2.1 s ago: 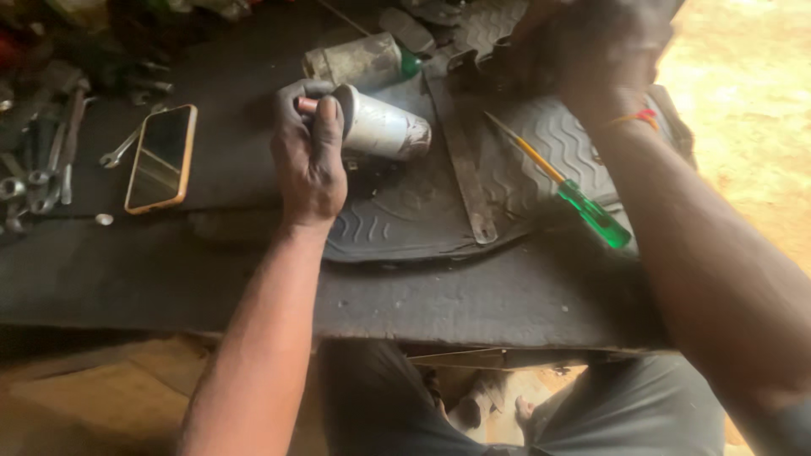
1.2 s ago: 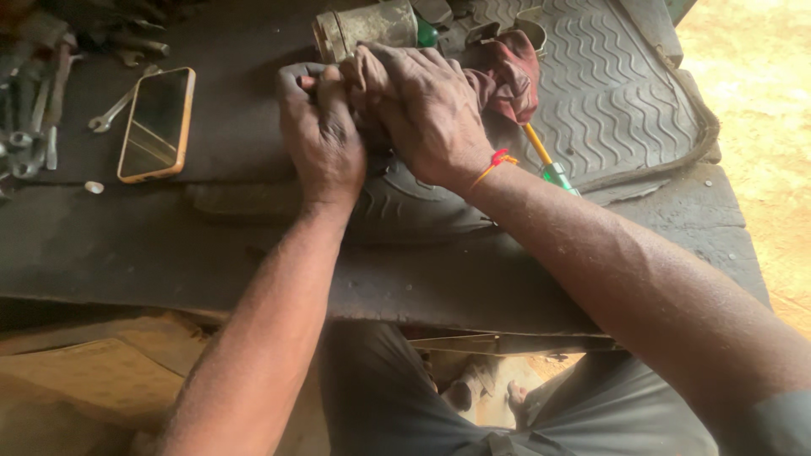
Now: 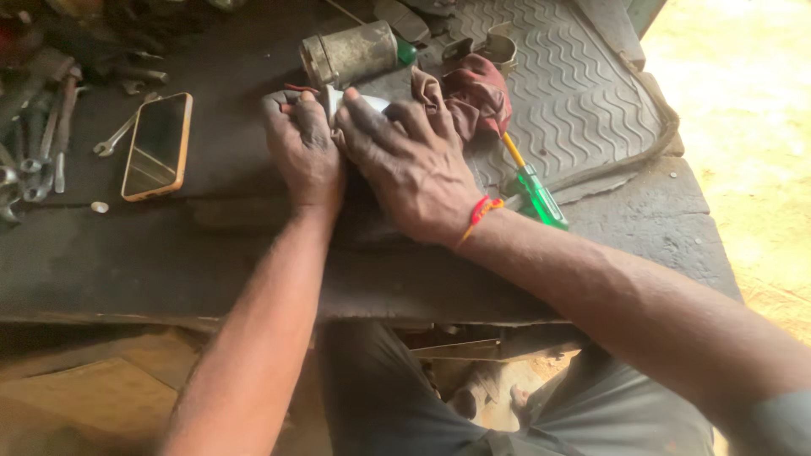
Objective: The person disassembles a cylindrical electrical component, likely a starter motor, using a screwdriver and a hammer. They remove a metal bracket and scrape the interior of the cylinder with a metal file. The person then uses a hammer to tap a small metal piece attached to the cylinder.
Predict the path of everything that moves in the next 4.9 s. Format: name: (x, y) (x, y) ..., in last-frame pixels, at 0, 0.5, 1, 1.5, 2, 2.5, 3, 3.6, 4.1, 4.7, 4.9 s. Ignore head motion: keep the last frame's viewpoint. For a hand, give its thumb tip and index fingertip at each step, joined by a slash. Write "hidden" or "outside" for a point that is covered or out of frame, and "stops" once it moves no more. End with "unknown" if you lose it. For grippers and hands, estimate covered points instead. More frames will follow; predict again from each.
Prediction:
silver metal cylinder (ignition coil): (365, 108) (360, 121) (368, 118) (343, 119) (368, 118) (344, 127) (367, 111) (361, 114) (371, 110) (373, 109) (369, 115)
reddish cloth rag: (466, 99) (450, 109) (457, 90) (490, 90) (447, 91) (483, 85) (433, 59) (478, 87) (490, 85) (505, 84) (505, 84)
flat metal file blade: (460, 172) (460, 172) (460, 172) (460, 172) (460, 172) (460, 172) (460, 172) (460, 172) (460, 172) (496, 131) (532, 131)
small ceramic resistor block with metal terminals: hidden hidden hidden hidden (357, 162) (359, 163) (361, 163) (374, 150) (365, 158) stops
left hand: (307, 94)/(308, 99) (322, 94)/(320, 100) (314, 83)/(305, 96) (305, 83)/(310, 87) (324, 80)/(324, 103) (308, 85)/(313, 105) (309, 75)/(318, 113) (310, 80)/(316, 115) (345, 88)/(332, 107) (329, 84)/(323, 110) (323, 90)/(309, 105)
right hand: (368, 172)/(338, 113) (355, 87)/(358, 82) (440, 14)/(451, 33) (342, 93)/(338, 71) (435, 73)/(429, 48) (338, 99)/(313, 80) (413, 82)/(412, 24) (398, 89)/(390, 60) unknown

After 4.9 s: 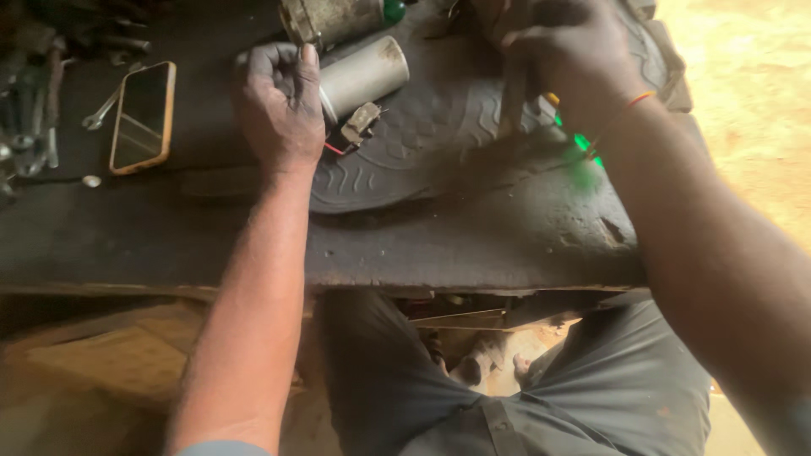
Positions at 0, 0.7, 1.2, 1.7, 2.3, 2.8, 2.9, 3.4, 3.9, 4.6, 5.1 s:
silver metal cylinder (ignition coil): (361, 79) (371, 82) (393, 89) (387, 87) (391, 87) (393, 88) (392, 89) (388, 88) stops
flat metal file blade: (514, 82) (531, 81) (548, 80) (529, 49) (524, 57) (529, 51) (526, 59) (539, 53) (515, 68) (527, 54) (529, 52)
small ceramic resistor block with metal terminals: (361, 123) (391, 129) (472, 139) (469, 138) (477, 141) (479, 138) (475, 143) (476, 136) (467, 135) stops
left hand: (311, 50)/(299, 67) (391, 147)/(367, 135) (471, 153)/(444, 143) (451, 139)/(442, 131) (454, 135)/(445, 141) (455, 132)/(445, 142) (454, 130)/(446, 141) (447, 143)/(446, 132) (443, 136)/(439, 137) stops
right hand: (521, 67)/(520, 50) (605, 58)/(596, 44) (545, 77)/(557, 54) (524, 69)/(518, 73) (508, 83)/(511, 78) (507, 78)/(512, 78) (506, 86)/(512, 71) (521, 77)/(511, 84) (504, 86)/(515, 73) (492, 94)/(504, 83) (507, 85)/(514, 64)

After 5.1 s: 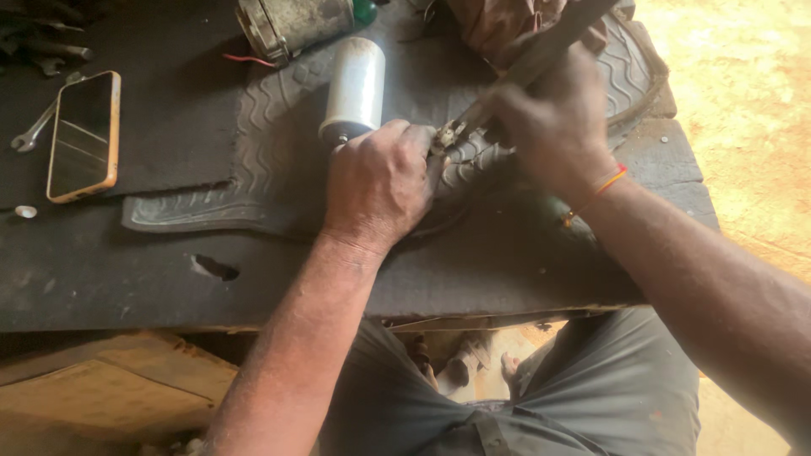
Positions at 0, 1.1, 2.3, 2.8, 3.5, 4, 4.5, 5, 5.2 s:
silver metal cylinder (ignition coil): (354, 90) (371, 92) (371, 92) (371, 92) (371, 92) (351, 81) (355, 78) stops
flat metal file blade: (532, 61) (514, 55) (522, 62) (539, 57) (546, 81) (522, 38) stops
small ceramic resistor block with metal terminals: (445, 137) (455, 137) (455, 137) (455, 137) (455, 137) (432, 141) (433, 144) (428, 146) (440, 135)
dark long-handled brush: hidden hidden hidden hidden (441, 46) (532, 79) (533, 77) (490, 118) (536, 81)
left hand: (435, 149)/(427, 145) (275, 149)/(261, 150) (324, 179)/(307, 175) (279, 103)/(246, 96) (511, 128)/(459, 88) (452, 161)/(419, 141) (445, 158)/(417, 146) (442, 160)/(414, 149) (438, 161)/(415, 146)
right hand: (498, 90)/(505, 67) (514, 89)/(525, 60) (526, 80)/(538, 45) (549, 51)/(562, 37) (555, 55)/(553, 43) (501, 103)/(521, 75) (490, 123)/(489, 106) (468, 140)/(470, 126) (490, 105)/(495, 93)

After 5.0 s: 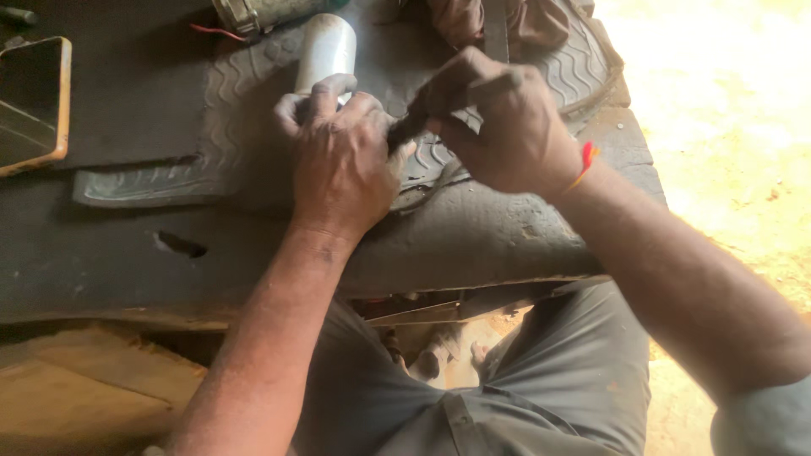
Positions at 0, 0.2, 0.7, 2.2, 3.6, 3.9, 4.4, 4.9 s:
dark long-handled brush: (459, 101) (503, 67) (495, 69) (424, 70) (434, 58) (425, 77) (441, 66) (487, 85)
left hand: (411, 147)/(383, 135) (407, 147)/(384, 132) (416, 146)/(383, 131) (408, 145)/(377, 133) (394, 147)/(379, 146) (393, 146)/(382, 148) (397, 152)/(378, 150) (418, 149)/(390, 125)
right hand: (437, 123)/(439, 108) (459, 89)/(464, 77) (447, 110)/(450, 98) (395, 110)/(416, 82) (399, 89)/(410, 87) (401, 94)/(411, 91) (406, 85)/(417, 85) (446, 113)/(463, 107)

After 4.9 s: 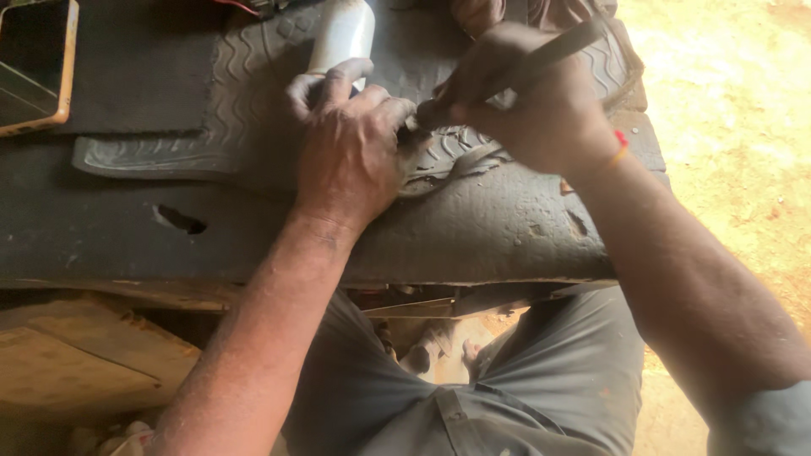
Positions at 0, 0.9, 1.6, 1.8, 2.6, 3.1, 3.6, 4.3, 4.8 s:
small ceramic resistor block with metal terminals: (413, 124) (425, 100) (420, 101) (411, 106) (434, 128) (428, 126) (423, 120) (429, 127) (430, 118)
dark long-handled brush: (509, 73) (555, 43) (519, 60) (500, 75) (561, 25) (523, 45) (513, 47) (517, 65) (520, 55)
left hand: (433, 136)/(407, 111) (416, 117)/(397, 108) (393, 117)/(393, 103) (411, 117)/(396, 109) (413, 108)/(393, 124) (417, 136)/(400, 121) (410, 130)/(392, 120) (413, 118)/(391, 124) (404, 139)/(411, 104)
right hand: (465, 99)/(483, 94) (466, 80)/(473, 65) (470, 75)/(478, 79) (453, 82)/(468, 86) (515, 53)/(512, 49) (511, 50)/(502, 39) (485, 70)/(482, 66) (477, 83)/(482, 80) (493, 77)/(493, 67)

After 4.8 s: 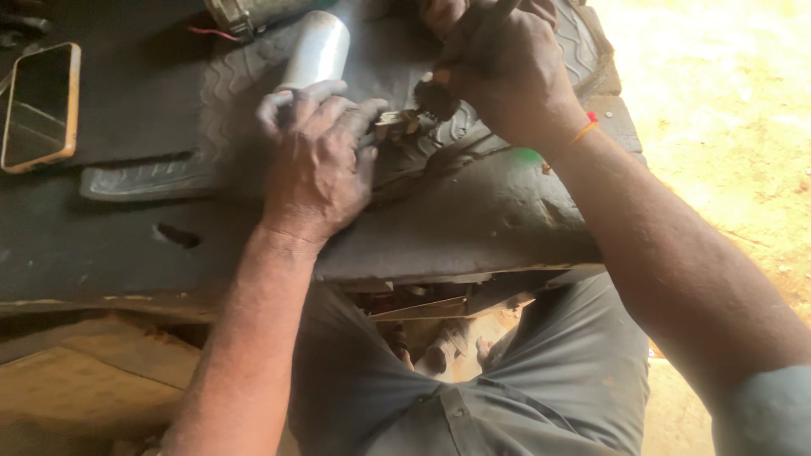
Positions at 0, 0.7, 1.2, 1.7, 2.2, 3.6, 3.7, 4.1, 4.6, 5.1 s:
dark long-handled brush: (471, 53) (483, 58) (493, 51) (492, 48) (464, 42) (455, 69) (446, 49) (458, 64) stops
left hand: (374, 144)/(377, 110) (372, 130)/(367, 107) (381, 126)/(366, 106) (395, 143)/(367, 115) (381, 141)/(371, 88) (380, 133)/(366, 127) (383, 135)/(366, 129) (377, 133)/(364, 124) stops
right hand: (448, 76)/(447, 68) (435, 96)/(442, 78) (443, 94)/(448, 77) (454, 76)/(453, 63) (438, 47)/(443, 42) (419, 85)/(429, 83) (435, 39)/(436, 31) (435, 77)/(438, 77) (435, 76)/(437, 74) (435, 77)/(445, 68)

